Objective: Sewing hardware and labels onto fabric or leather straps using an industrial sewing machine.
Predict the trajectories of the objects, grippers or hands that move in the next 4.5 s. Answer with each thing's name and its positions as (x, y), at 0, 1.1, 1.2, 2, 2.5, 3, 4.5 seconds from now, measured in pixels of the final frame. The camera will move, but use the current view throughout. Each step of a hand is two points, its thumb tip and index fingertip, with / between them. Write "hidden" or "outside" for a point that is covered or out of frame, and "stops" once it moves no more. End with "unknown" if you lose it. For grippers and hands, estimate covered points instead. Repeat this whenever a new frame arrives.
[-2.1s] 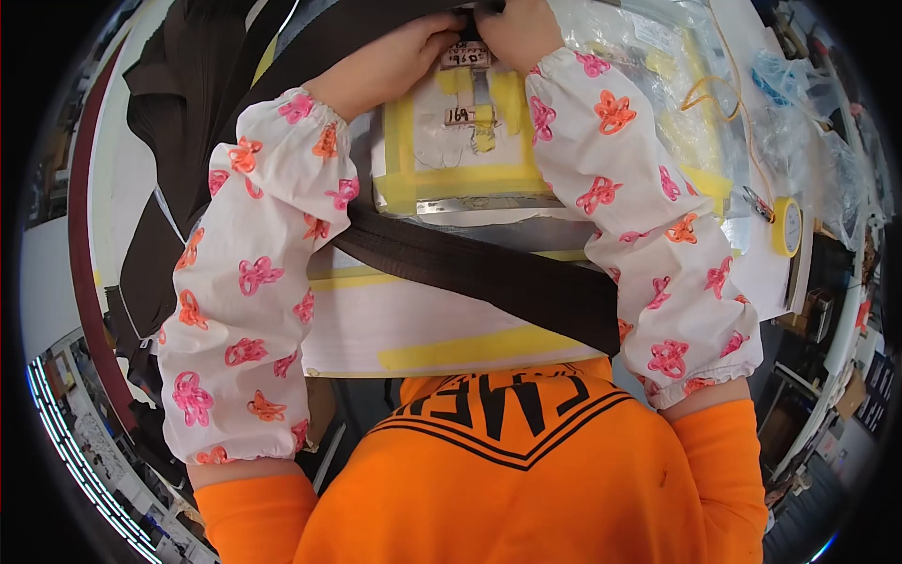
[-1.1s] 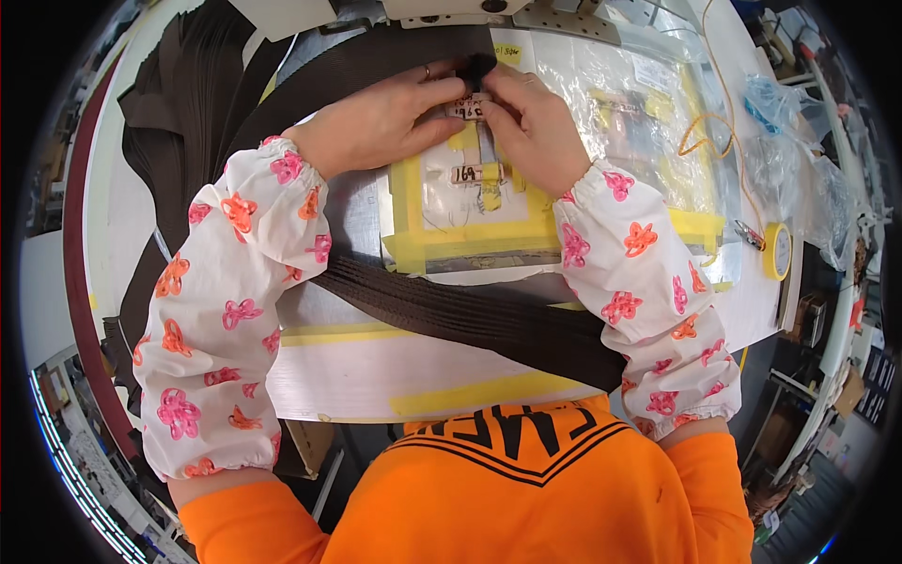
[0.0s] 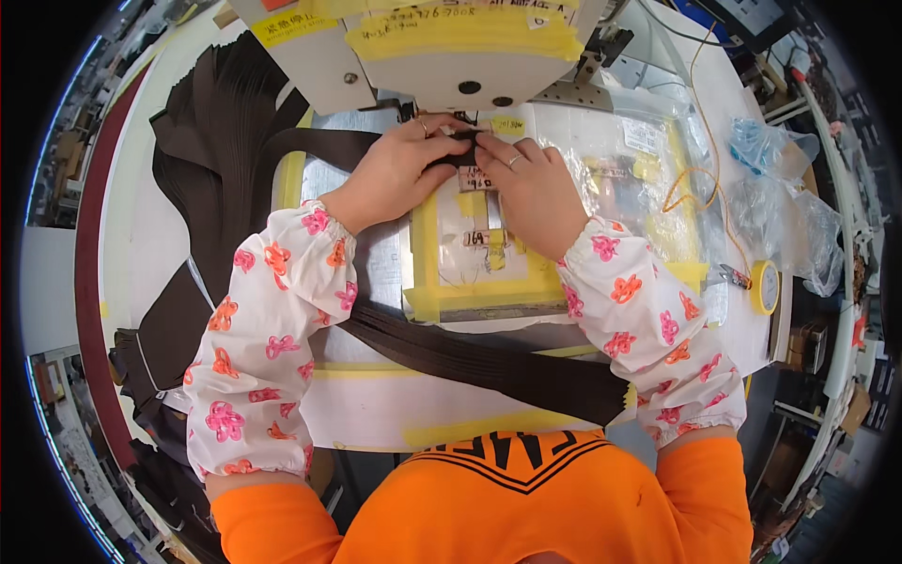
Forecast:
dark brown webbing strap: (317, 142) (298, 129) (296, 129) (305, 133) (306, 136) (300, 126) (291, 150)
left hand: (447, 168)/(464, 142) (442, 146)/(444, 126) (440, 144)/(441, 123) (452, 177)/(450, 161) (447, 177)/(451, 163) (433, 142)/(447, 132) (461, 324)/(442, 322)
right hand: (503, 184)/(485, 155) (505, 150)/(486, 140) (505, 147)/(487, 137) (510, 181)/(484, 153) (506, 173)/(487, 158) (507, 144)/(482, 127) (514, 157)/(501, 147)

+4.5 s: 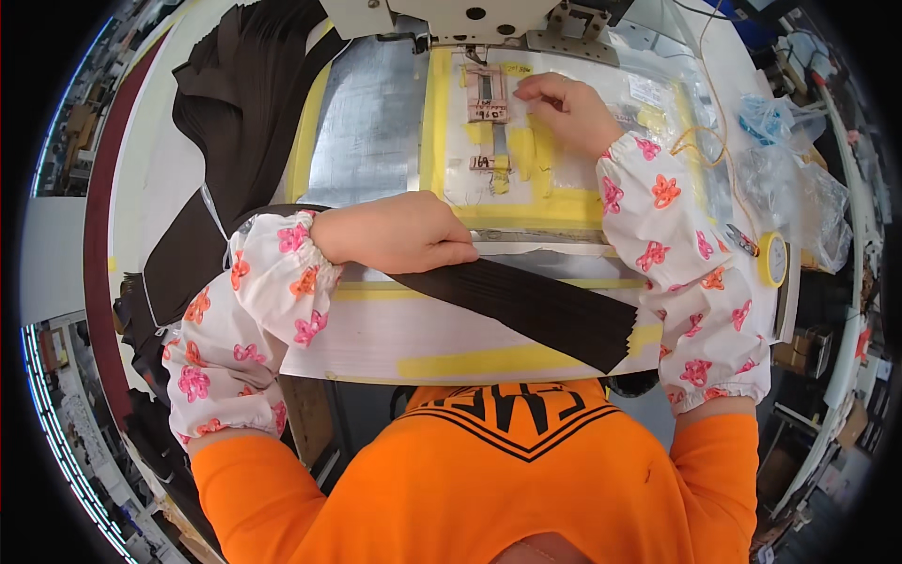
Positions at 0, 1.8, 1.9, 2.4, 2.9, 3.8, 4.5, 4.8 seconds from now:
dark brown webbing strap: (282, 210) (384, 84) (386, 83) (402, 80) (403, 72) (370, 49) (342, 56) (341, 59)
left hand: (471, 261)/(452, 260) (481, 92)/(488, 82) (481, 96)/(488, 85) (492, 116)/(502, 87) (487, 126)/(491, 97) (447, 117)/(465, 99) (463, 114)/(479, 99) (458, 115)/(475, 98)
right hand: (534, 103)/(521, 93) (514, 67)/(517, 52) (514, 67)/(518, 52) (518, 69)/(522, 55) (510, 99)/(510, 88) (516, 116)/(497, 94) (517, 126)/(506, 109) (519, 126)/(504, 107)

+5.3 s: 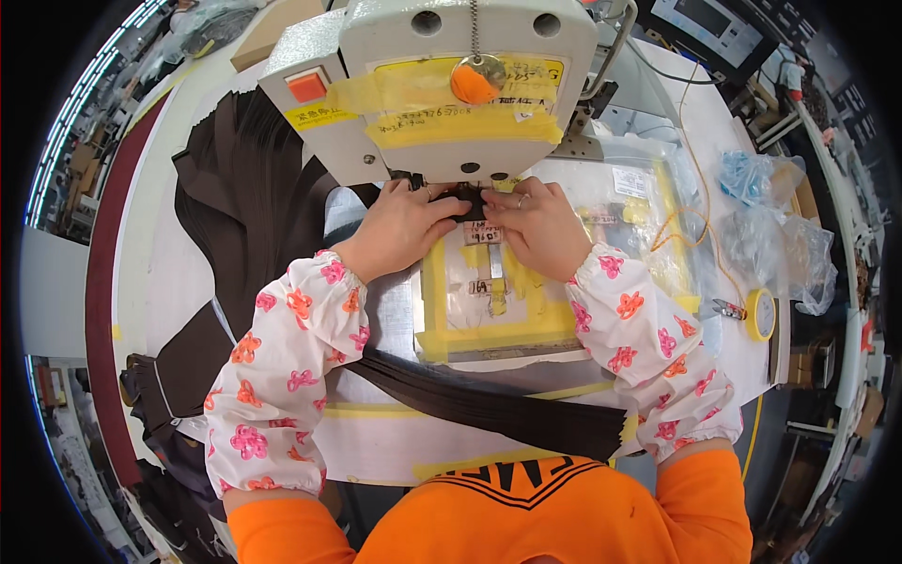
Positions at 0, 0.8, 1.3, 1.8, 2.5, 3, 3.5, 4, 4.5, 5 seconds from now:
dark brown webbing strap: (324, 186) (316, 174) (310, 175) (310, 172) (343, 181) (307, 161) (305, 184) stops
dark brown webbing strap: hidden hidden hidden hidden hidden hidden hidden (480, 341) (389, 207) (364, 206)
left hand: (449, 223)/(460, 209) (445, 202)/(460, 185) (455, 237)/(456, 223) (450, 225)/(459, 211) (366, 163)/(379, 142) (323, 140)/(314, 132) (413, 248)/(409, 240) (479, 319)/(461, 310) (508, 264)/(504, 274) (460, 190)/(455, 177)
right hand: (509, 227)/(491, 215) (513, 208)/(487, 186) (508, 231)/(489, 213) (503, 219)/(488, 204) (508, 205)/(481, 183) (508, 217)/(494, 210) (511, 210)/(501, 201) (518, 305)/(507, 265) (534, 175)/(532, 172) (495, 178)/(499, 162)

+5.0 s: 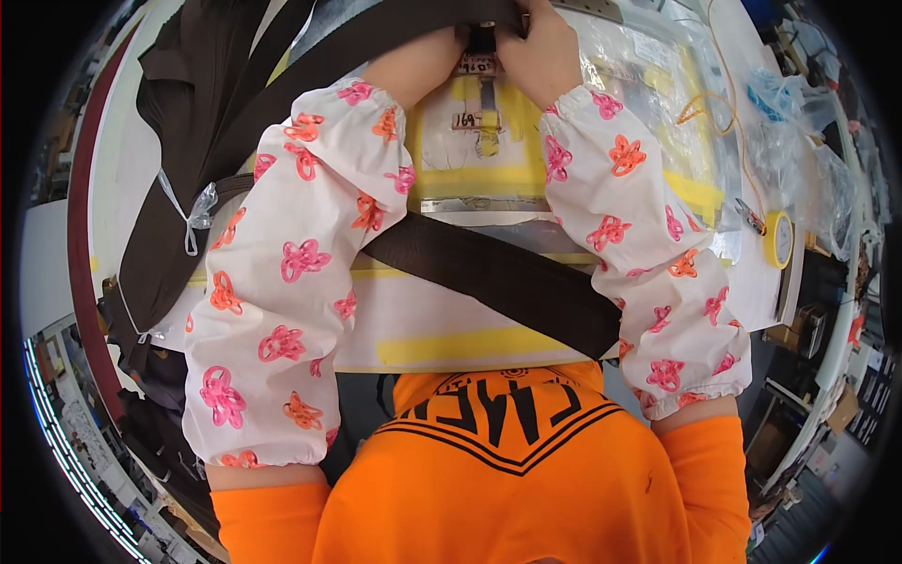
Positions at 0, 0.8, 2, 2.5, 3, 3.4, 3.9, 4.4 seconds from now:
dark brown webbing strap: (345, 49) (349, 40) (343, 17) (286, 21) (309, 39) (298, 43) (281, 50) (267, 40)
left hand: (460, 32)/(455, 21) (483, 61)/(487, 39) (453, 73)/(461, 50) (431, 59)/(450, 42) (447, 71)/(465, 52) (434, 69)/(450, 46) (425, 67)/(437, 47) (418, 44)/(426, 29)
right hand: (503, 21)/(509, 8) (512, 20)/(517, 2) (497, 64)/(489, 33) (500, 72)/(482, 46) (500, 93)/(487, 65) (495, 87)/(482, 62) (503, 73)/(478, 61) (502, 52)/(475, 35)

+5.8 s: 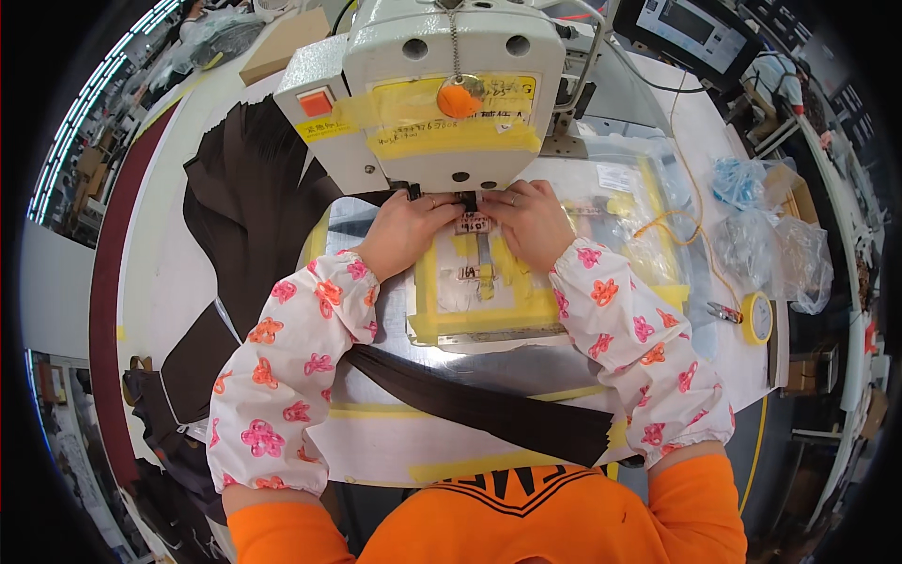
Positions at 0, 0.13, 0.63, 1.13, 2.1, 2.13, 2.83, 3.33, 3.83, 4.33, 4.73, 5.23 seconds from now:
dark brown webbing strap: (327, 193) (324, 193) (380, 200) (304, 181) (317, 189) (317, 189) (317, 189) (317, 189) (317, 189) hidden hidden hidden
dark brown webbing strap: hidden hidden hidden hidden (476, 259) (475, 250) (365, 212) (374, 209) (377, 218) (375, 217) (361, 203) (344, 189)
left hand: (444, 223)/(457, 212) (440, 218)/(457, 209) (359, 184)/(374, 162) (306, 141)/(298, 144) (450, 248)/(444, 246) (444, 236)/(439, 233) (465, 201)/(460, 197) (472, 222)/(477, 213) (479, 246)/(487, 217) (477, 254)/(475, 233) (466, 245)/(460, 229) (423, 236)/(448, 215)
right hand: (498, 222)/(485, 211) (502, 214)/(488, 203) (499, 216)/(481, 201) (517, 224)/(498, 216) (529, 269)/(533, 242) (533, 263)/(541, 238) (490, 189)/(497, 184) (493, 185)/(494, 171) (495, 191)/(498, 174) (495, 201)/(498, 176) (489, 242)/(483, 215) (487, 237)/(475, 217)

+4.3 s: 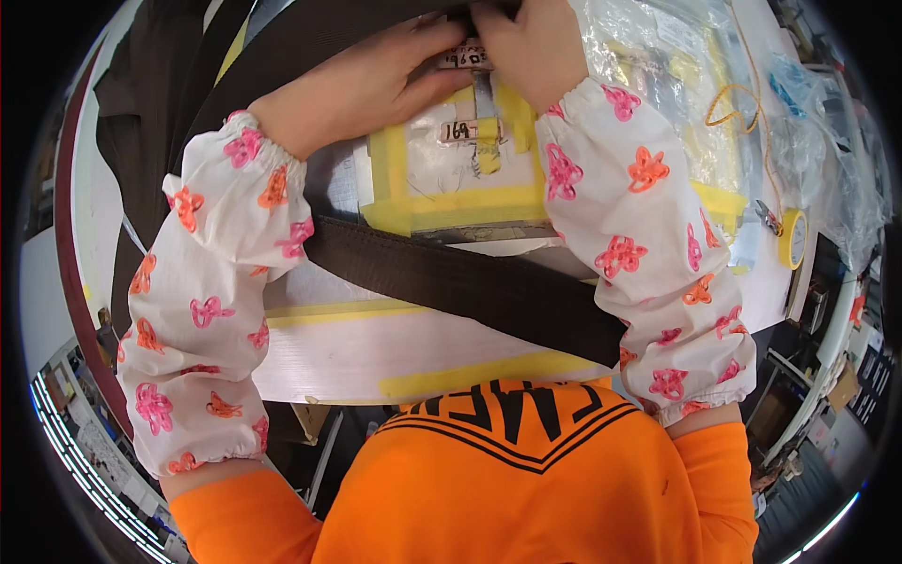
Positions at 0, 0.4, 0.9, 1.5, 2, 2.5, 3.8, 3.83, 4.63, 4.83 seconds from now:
dark brown webbing strap: (289, 45) (263, 31) (241, 23) (255, 34) (235, 35) (235, 48) (225, 29) (220, 32) (222, 49) (230, 41)
left hand: (459, 76)/(456, 47) (441, 64)/(431, 42) (370, 58)/(410, 23) (414, 53)/(439, 28) (415, 55)/(427, 27) (412, 51)/(420, 24) (419, 65)/(418, 46) (418, 67)/(417, 48) (401, 41)/(419, 21) (354, 14)/outside
right hand: (489, 4)/outside (480, 60)/(470, 21) (475, 54)/(456, 27) (492, 67)/(468, 40) (477, 52)/(468, 42) (487, 54)/(467, 34) (499, 56)/(468, 35) (496, 56)/(466, 36) (507, 34)/(469, 11) (510, 36)/(472, 8)

